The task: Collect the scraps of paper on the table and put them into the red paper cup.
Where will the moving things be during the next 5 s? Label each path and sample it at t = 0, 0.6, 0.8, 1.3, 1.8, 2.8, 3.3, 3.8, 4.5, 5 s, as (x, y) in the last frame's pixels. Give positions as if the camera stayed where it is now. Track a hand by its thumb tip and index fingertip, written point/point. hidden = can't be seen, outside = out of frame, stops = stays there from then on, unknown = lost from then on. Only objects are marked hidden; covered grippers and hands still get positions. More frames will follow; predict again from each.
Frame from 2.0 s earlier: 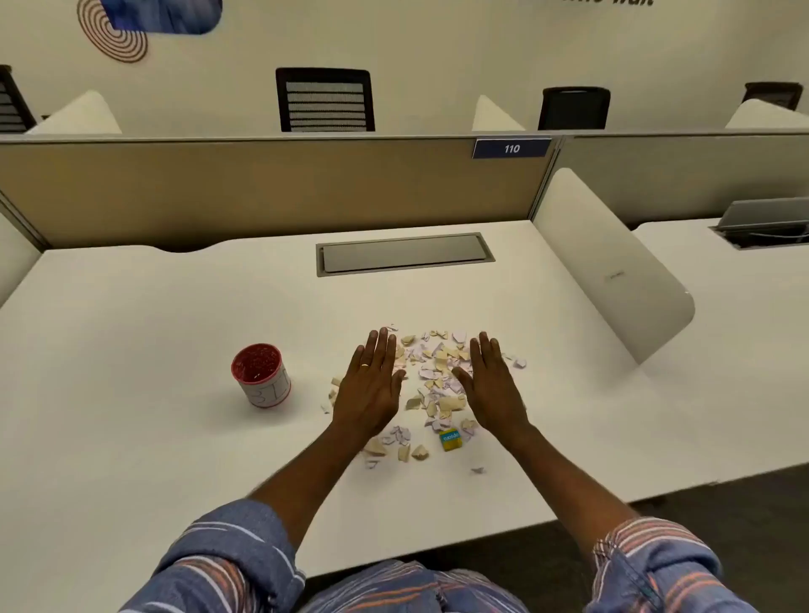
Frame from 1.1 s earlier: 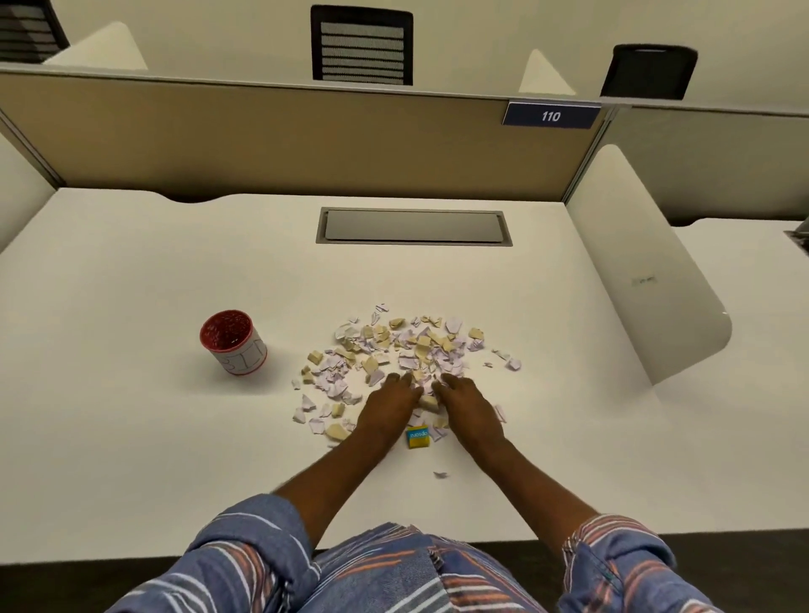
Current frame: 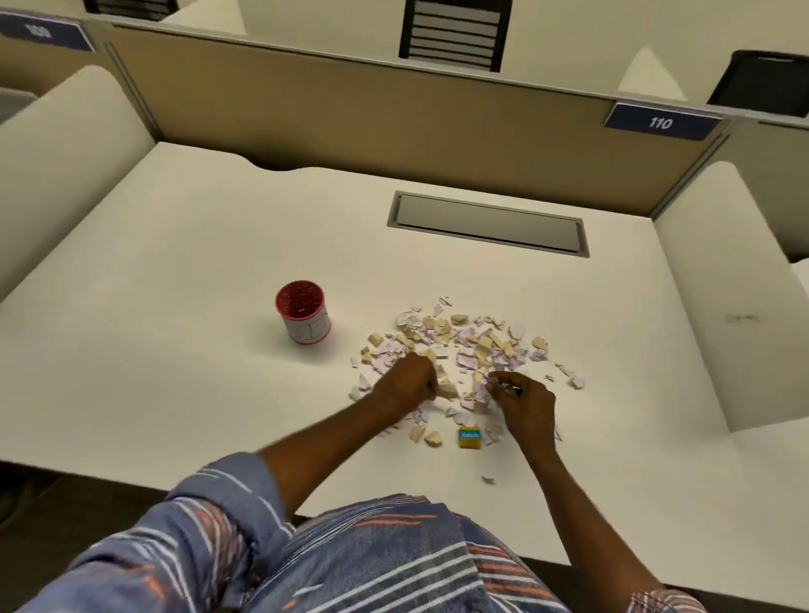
bunch of paper scraps: (437, 383) (300, 282) (304, 293) hidden hidden hidden hidden hidden hidden hidden
bunch of paper scraps: (498, 386) (502, 383) (496, 376) (446, 374) (314, 297) (302, 311) (302, 311) (302, 311) hidden hidden
bunch of paper scraps: hidden hidden hidden hidden hidden (373, 363) (388, 369) (399, 373) (336, 299) (296, 285)
bunch of paper scraps: hidden hidden hidden hidden hidden (431, 368) (430, 381) (439, 380) (394, 324) (316, 287)
left hand: (433, 396)/(434, 391) (295, 295)/(295, 289) (299, 302)/(300, 298) (304, 305)/(310, 300) (290, 292)/(301, 288) (368, 387)/(377, 343) (385, 391)/(400, 342) (389, 393)/(394, 381) (334, 289)/(333, 286) (291, 284)/(296, 276)
right hand: (491, 382)/(494, 375) (492, 380)/(498, 372) (485, 375)/(490, 366) (437, 369)/(440, 362) (305, 290)/(311, 286) (432, 367)/(446, 349) (443, 398)/(431, 380) (448, 380)/(437, 373) (391, 326)/(391, 318) (315, 283)/(312, 275)

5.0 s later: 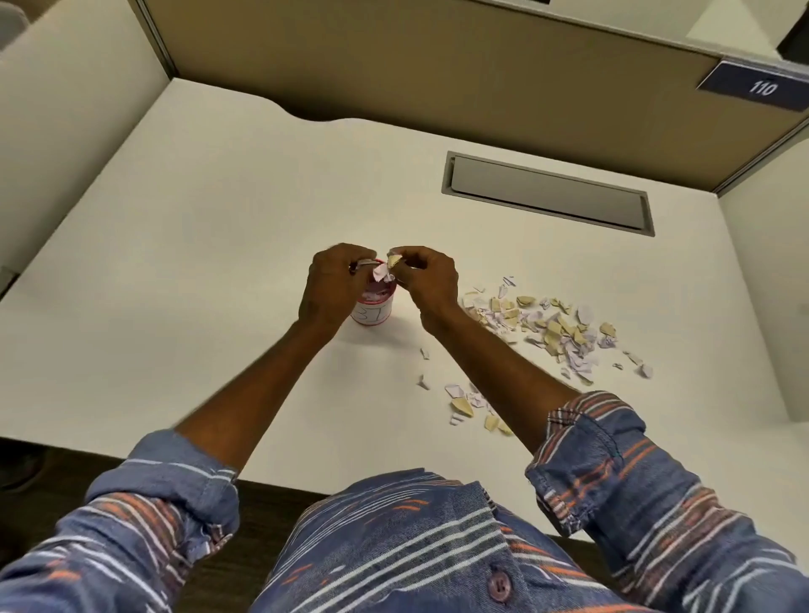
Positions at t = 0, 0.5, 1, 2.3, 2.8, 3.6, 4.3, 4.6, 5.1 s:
yellow and blue paper piece: (543, 429) (543, 429) (543, 429) (543, 429) (543, 429) (526, 425) (544, 390) (525, 356) (424, 266)
bunch of paper scraps: (368, 264) (368, 285) (368, 285) (368, 285) hidden hidden hidden hidden hidden
bunch of paper scraps: (389, 267) (378, 272) (374, 288) (374, 288) hidden hidden hidden hidden hidden
left hand: (368, 265)/(372, 256) (351, 265)/(366, 244) (351, 270)/(368, 245) (487, 410)/(510, 366) (494, 406)/(491, 391) (501, 417)/(499, 397) (488, 385)/(485, 380) (432, 312)/(435, 304) (361, 276)/(376, 253)
right hand: (395, 265)/(392, 255) (394, 277)/(376, 261) (390, 270)/(381, 265) (509, 418)/(512, 402) (526, 423)/(528, 383) (516, 433)/(513, 395) (520, 391)/(520, 382) (505, 361)/(503, 352) (412, 277)/(413, 272)

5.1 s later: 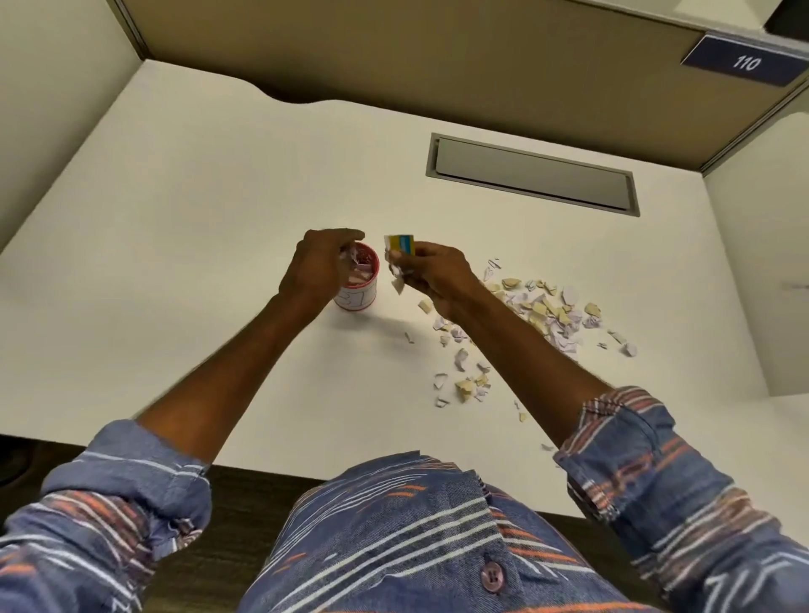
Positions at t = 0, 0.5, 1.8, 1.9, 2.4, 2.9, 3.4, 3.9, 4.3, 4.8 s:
yellow and blue paper piece: (401, 244) (356, 243) hidden hidden hidden hidden hidden hidden hidden hidden
bunch of paper scraps: hidden hidden hidden hidden (451, 333) (467, 365) (453, 375) (445, 391) (443, 392) (448, 400)
bunch of paper scraps: hidden hidden hidden hidden (503, 397) (496, 398) (498, 398) (495, 404) (512, 417) (512, 425)
left hand: (341, 258)/(356, 235) (325, 254)/(341, 226) (473, 393)/(475, 383) (465, 385)/(465, 386) (455, 345)/(455, 318) (478, 432)/(479, 361) (473, 394)/(474, 354) (457, 392)/(460, 373) (460, 421)/(471, 391) (449, 416)/(461, 397)
right hand: (392, 258)/(394, 253) (346, 256)/(349, 242) (488, 387)/(514, 350) (477, 377)/(491, 340) (528, 418)/(526, 391) (482, 427)/(519, 372) (506, 413)/(499, 395) (503, 421)/(491, 404) (528, 447)/(511, 409) (531, 450)/(514, 426)

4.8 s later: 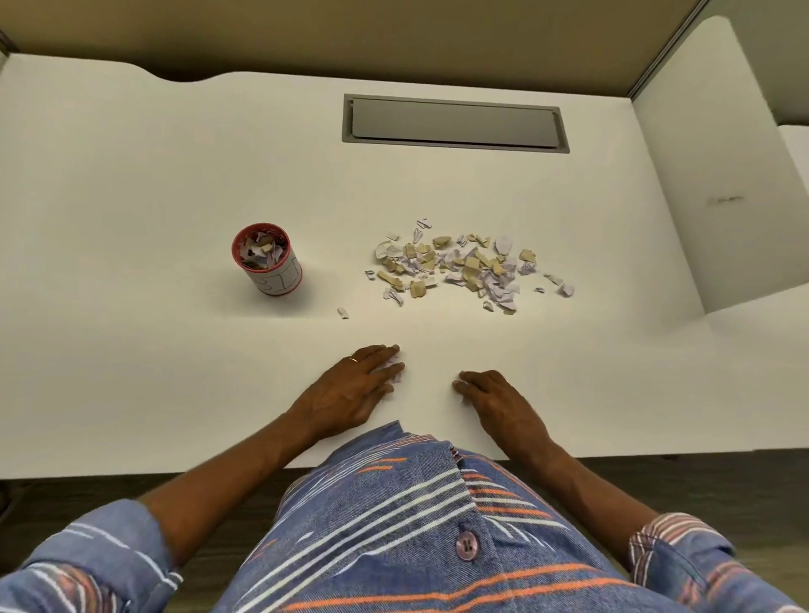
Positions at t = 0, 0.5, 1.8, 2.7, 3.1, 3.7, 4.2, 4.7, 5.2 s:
bunch of paper scraps: (393, 369) (389, 362) (271, 244) (259, 247) (259, 247) hidden hidden hidden hidden
bunch of paper scraps: (461, 383) (459, 379) (285, 235) (264, 251) (264, 251) hidden hidden hidden hidden
bunch of paper scraps: hidden hidden hidden hidden (388, 288) (388, 288) (382, 286) (392, 299) (407, 322)
bunch of paper scraps: hidden hidden hidden hidden hidden (413, 284) (409, 273) (466, 323) (441, 332)
left hand: (388, 386)/(400, 364) (365, 366)/(391, 357) (238, 242)/(258, 218) (221, 297)/(232, 290) (267, 352)/(275, 340) (377, 326)/(377, 293) (386, 311)/(387, 248) (395, 309)/(390, 292) (412, 330)/(414, 316)
right hand: (479, 405)/(459, 384) (472, 395)/(455, 375) (283, 232)/(280, 224) (319, 259)/(319, 254) (378, 402)/(361, 383) (454, 408)/(499, 364) (394, 308)/(394, 277) (474, 344)/(485, 324) (445, 350)/(435, 334)

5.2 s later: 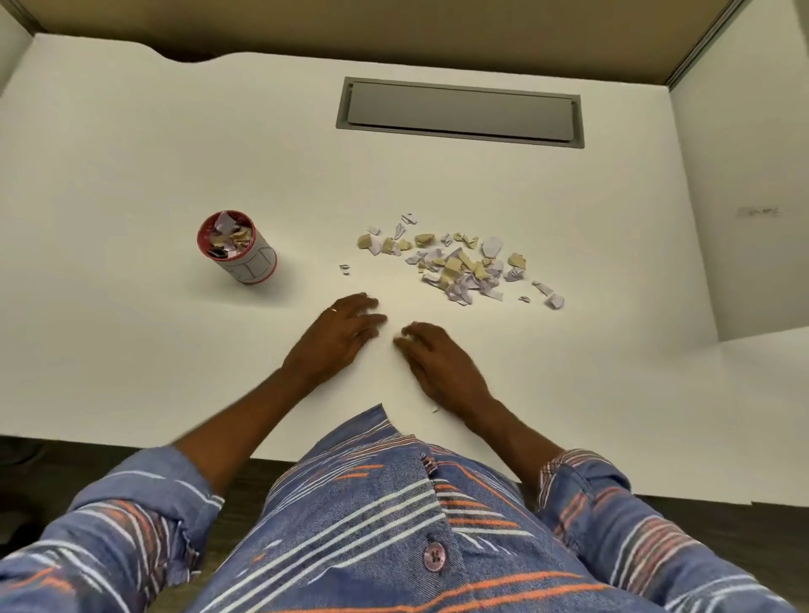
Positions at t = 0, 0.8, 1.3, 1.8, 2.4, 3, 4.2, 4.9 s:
bunch of paper scraps: (375, 321) (356, 322) (330, 301) (221, 226) (226, 236) hidden hidden hidden
bunch of paper scraps: (404, 336) (434, 360) (438, 354) (424, 352) (290, 274) (212, 221) hidden hidden
left hand: (376, 331)/(382, 316) (344, 345)/(356, 328) (321, 307)/(328, 295) (221, 232)/(232, 220) (211, 231)/(231, 222) (181, 217)/(200, 199) (235, 242)/(247, 239) (232, 250)/(243, 236)
right hand: (409, 354)/(402, 336) (469, 392)/(442, 367) (449, 372)/(438, 361) (432, 359)/(425, 349) (294, 279)/(303, 272) (215, 230)/(217, 211) (470, 421)/(486, 394) (447, 357)/(458, 345)

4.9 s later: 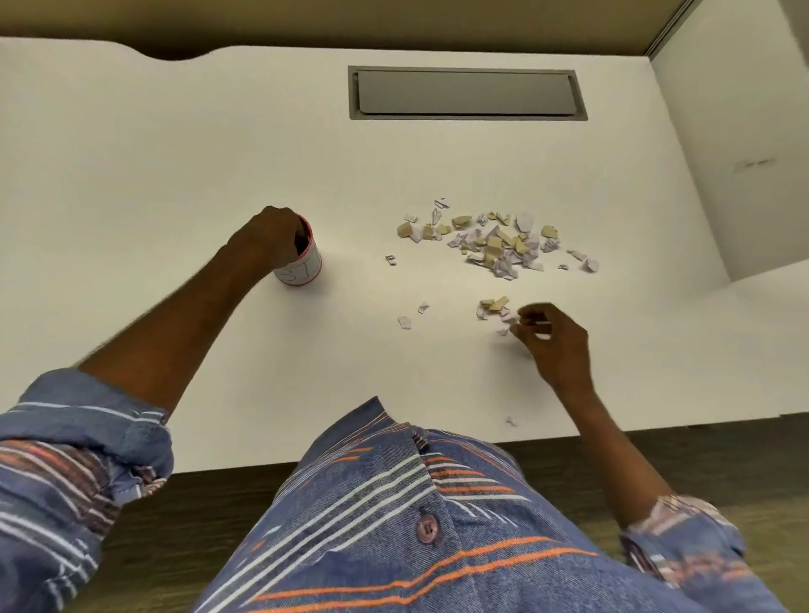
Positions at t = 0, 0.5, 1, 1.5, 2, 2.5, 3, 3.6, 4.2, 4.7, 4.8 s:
bunch of paper scraps: hidden hidden hidden (411, 231) (411, 231) (420, 233) (431, 277) (423, 300) (348, 234) (288, 227) (291, 238)
bunch of paper scraps: hidden hidden hidden (499, 260) (499, 260) (495, 308) (491, 323) (494, 320) (494, 332) (475, 307) (459, 300)
left hand: (289, 253)/(293, 238) (286, 248)/(293, 237) (309, 222)/(318, 216) (386, 295)/(399, 277) (391, 324)/(400, 315) (415, 281)/(413, 218) (427, 285)/(433, 281) (419, 308)/(424, 301) (346, 237)/(352, 230) (287, 237)/(292, 212) (279, 231)/(292, 209)
right hand: (514, 329)/(523, 317) (477, 387)/(493, 380) (472, 344)/(517, 302) (426, 342)/(411, 327) (502, 313)/(500, 292) (512, 344)/(514, 331) (480, 333)/(493, 290) (515, 363)/(495, 331) (512, 346)/(495, 332) (478, 311)/(475, 302) (463, 304)/(461, 295)

